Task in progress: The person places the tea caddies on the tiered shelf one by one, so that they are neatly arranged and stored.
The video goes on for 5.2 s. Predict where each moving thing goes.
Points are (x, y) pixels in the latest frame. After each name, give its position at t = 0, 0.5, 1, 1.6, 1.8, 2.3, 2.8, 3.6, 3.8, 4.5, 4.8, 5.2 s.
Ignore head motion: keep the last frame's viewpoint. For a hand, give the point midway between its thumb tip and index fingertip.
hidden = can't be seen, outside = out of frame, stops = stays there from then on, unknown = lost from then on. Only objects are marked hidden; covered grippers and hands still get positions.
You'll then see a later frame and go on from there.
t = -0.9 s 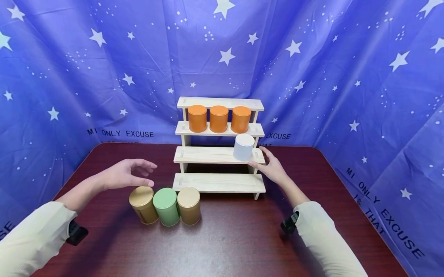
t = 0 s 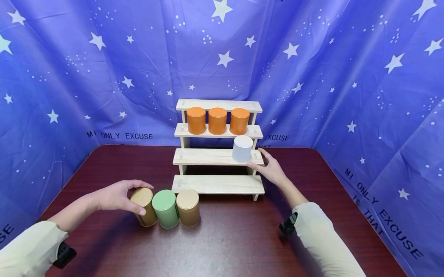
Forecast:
gold tea caddy: (144, 207) (143, 207) (143, 207) (144, 205) (144, 203) (139, 188) (139, 171) (148, 157) (152, 153) (170, 144) (180, 143) (192, 144)
left hand: (150, 201) (150, 203) (148, 207) (147, 205) (146, 203) (142, 188) (140, 170) (148, 152) (153, 149) (171, 138) (183, 137) (195, 136)

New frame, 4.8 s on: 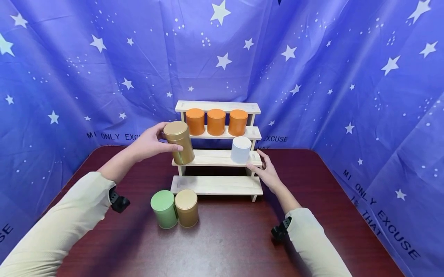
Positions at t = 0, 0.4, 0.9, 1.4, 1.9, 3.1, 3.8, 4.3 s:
gold tea caddy: (179, 143) (191, 145) (201, 145) (208, 143) (213, 145) (218, 145) stops
left hand: (181, 138) (194, 137) (206, 139) (213, 137) (218, 139) stops

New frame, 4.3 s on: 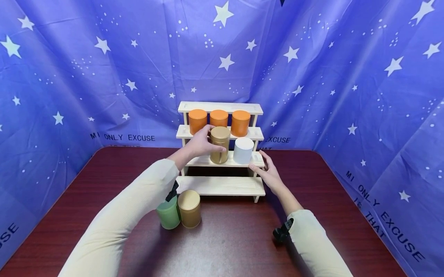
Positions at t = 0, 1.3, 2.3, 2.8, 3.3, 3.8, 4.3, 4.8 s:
left hand: (224, 139) (222, 139) (207, 145) (197, 149) (189, 157) (181, 166) (178, 181) (176, 194)

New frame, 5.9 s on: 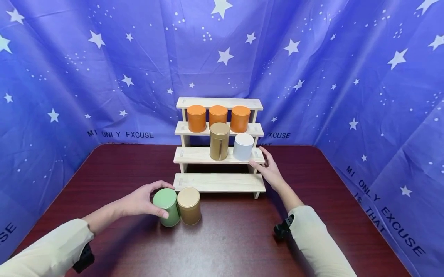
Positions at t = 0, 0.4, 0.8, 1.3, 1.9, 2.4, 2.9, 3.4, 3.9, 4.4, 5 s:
green tea caddy: (166, 207) (167, 207) (165, 206) (158, 196) (155, 175) (153, 164) (156, 152) (163, 146) (172, 143) (181, 143) (188, 143)
left hand: (173, 203) (172, 208) (169, 206) (162, 195) (158, 173) (156, 158) (159, 145) (166, 137) (175, 133) (185, 134) (192, 134)

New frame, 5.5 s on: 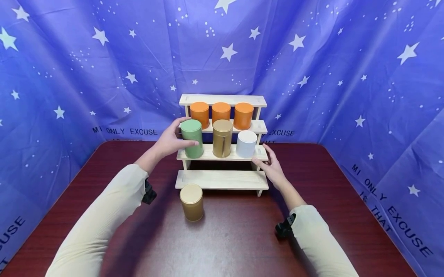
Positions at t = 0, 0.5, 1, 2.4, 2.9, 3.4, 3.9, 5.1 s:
left hand: (196, 130) (198, 130) (199, 130) (200, 129) (194, 131) (186, 134) (182, 146) (186, 183)

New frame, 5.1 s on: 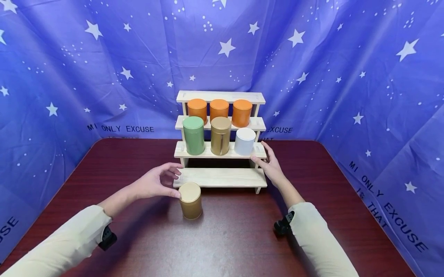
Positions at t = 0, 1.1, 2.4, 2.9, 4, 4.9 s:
gold tea caddy: (190, 201) (190, 201) (188, 198) (188, 192) (187, 173) (193, 170)
left hand: (184, 181) (194, 198) (196, 198) (194, 191) (194, 168) (200, 165)

